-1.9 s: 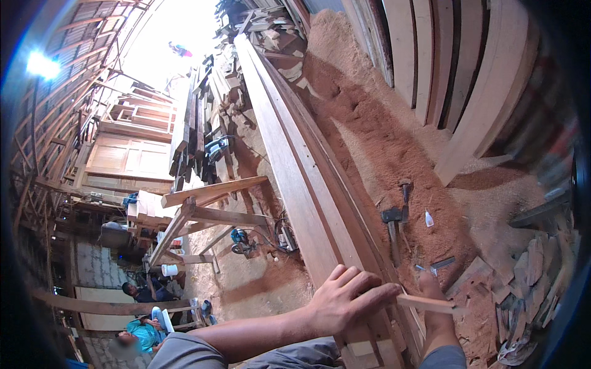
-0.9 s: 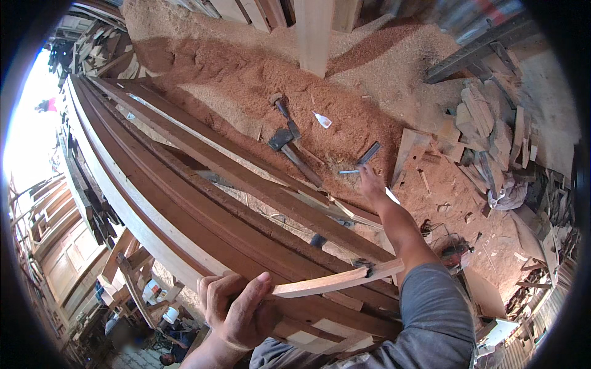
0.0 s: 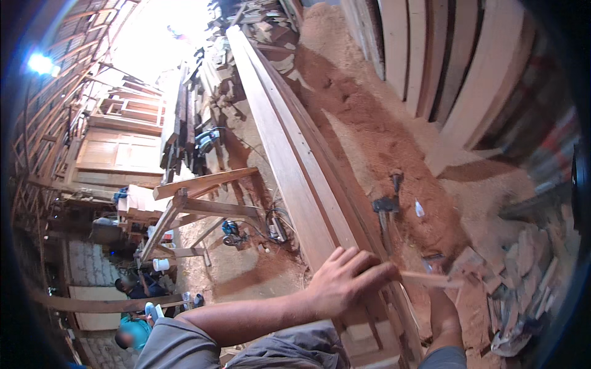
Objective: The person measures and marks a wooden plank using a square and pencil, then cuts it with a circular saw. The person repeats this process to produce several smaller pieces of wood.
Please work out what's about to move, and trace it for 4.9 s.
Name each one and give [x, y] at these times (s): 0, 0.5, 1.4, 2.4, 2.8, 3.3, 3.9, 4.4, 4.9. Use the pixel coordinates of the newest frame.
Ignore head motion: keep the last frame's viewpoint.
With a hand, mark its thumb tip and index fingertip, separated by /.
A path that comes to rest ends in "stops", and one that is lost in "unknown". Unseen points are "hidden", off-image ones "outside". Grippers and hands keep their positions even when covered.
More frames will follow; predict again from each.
thin wooden strip: [420, 279] [423, 296] outside outside outside outside outside outside outside
left hand: [378, 296]/[390, 265] [380, 280]/[392, 272] unknown

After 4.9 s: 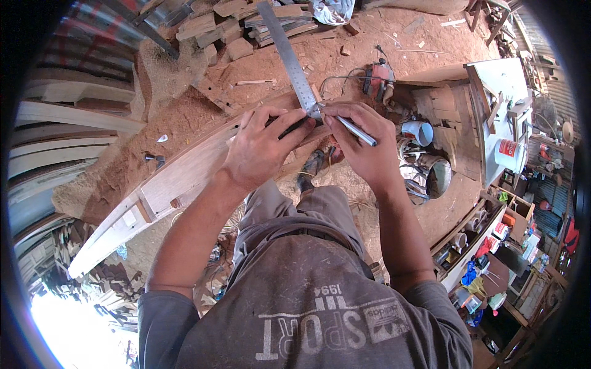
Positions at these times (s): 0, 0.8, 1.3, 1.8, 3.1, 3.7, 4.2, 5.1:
metal try square with black handle: [296, 77] [273, 97] [222, 165] [218, 150] [214, 142] [209, 142] [208, 141] [248, 101]
blue and white marking pen: [349, 126] [350, 105] [331, 148] [365, 126] [351, 114] [344, 109] [343, 109] [387, 136]
thin wooden strip: [312, 114] [304, 115] [289, 148] [291, 121] [286, 121] [281, 120] [283, 119] [301, 124]
left hand: [294, 142]/[310, 126] [245, 131]/[244, 104] [181, 181]/[169, 160] [262, 134]/[249, 135] [251, 130]/[236, 130] [251, 129]/[237, 129] [250, 128]/[237, 129] [203, 136]/[218, 131]
right hand: [334, 121]/[331, 110] [333, 119]/[336, 92] [320, 165]/[320, 136] [337, 136]/[358, 112] [321, 114]/[324, 106] [314, 116]/[321, 110] [313, 114]/[321, 108] [356, 125]/[371, 111]

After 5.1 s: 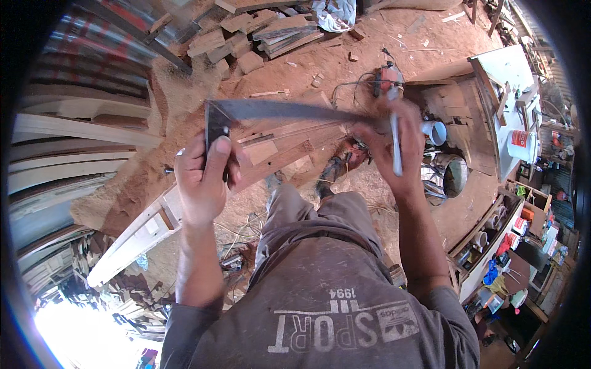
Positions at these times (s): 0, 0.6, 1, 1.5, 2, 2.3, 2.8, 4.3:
metal try square with black handle: [263, 110] [297, 96] [300, 94] [298, 93] [301, 89] [306, 86] [317, 83] [170, 167]
blue and white marking pen: [395, 135] [340, 155] [348, 148] [351, 132] [346, 134] [352, 140] [370, 133] [213, 140]
thin wooden strip: [314, 129] [308, 131] [310, 128] [311, 126] [306, 126] [306, 129] [301, 127] [318, 116]
left hand: [224, 142]/[237, 138] [284, 154]/[302, 137] [281, 153]/[302, 133] [280, 152]/[301, 135] [286, 155]/[301, 135] [285, 154]/[303, 135] [289, 153]/[307, 132] [286, 135]/[285, 121]
right hand: [366, 126]/[378, 112] [332, 147]/[327, 131] [332, 140]/[329, 124] [329, 132]/[328, 119] [325, 136]/[324, 122] [326, 138]/[325, 125] [338, 131]/[330, 115] [368, 172]/[370, 176]

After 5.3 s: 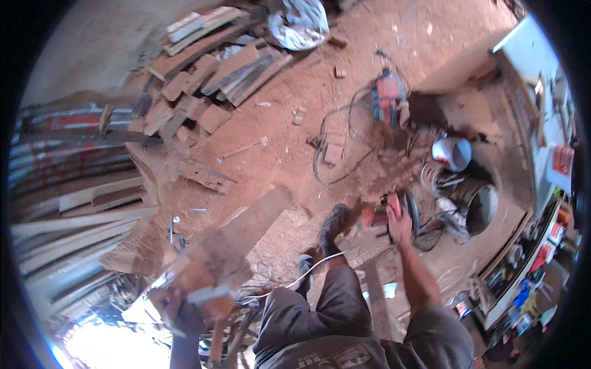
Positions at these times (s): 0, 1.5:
red circular saw: [393, 214] [292, 310]
left hand: [190, 299]/[181, 289] [207, 287]/[202, 280]
right hand: [384, 211]/[395, 204] outside

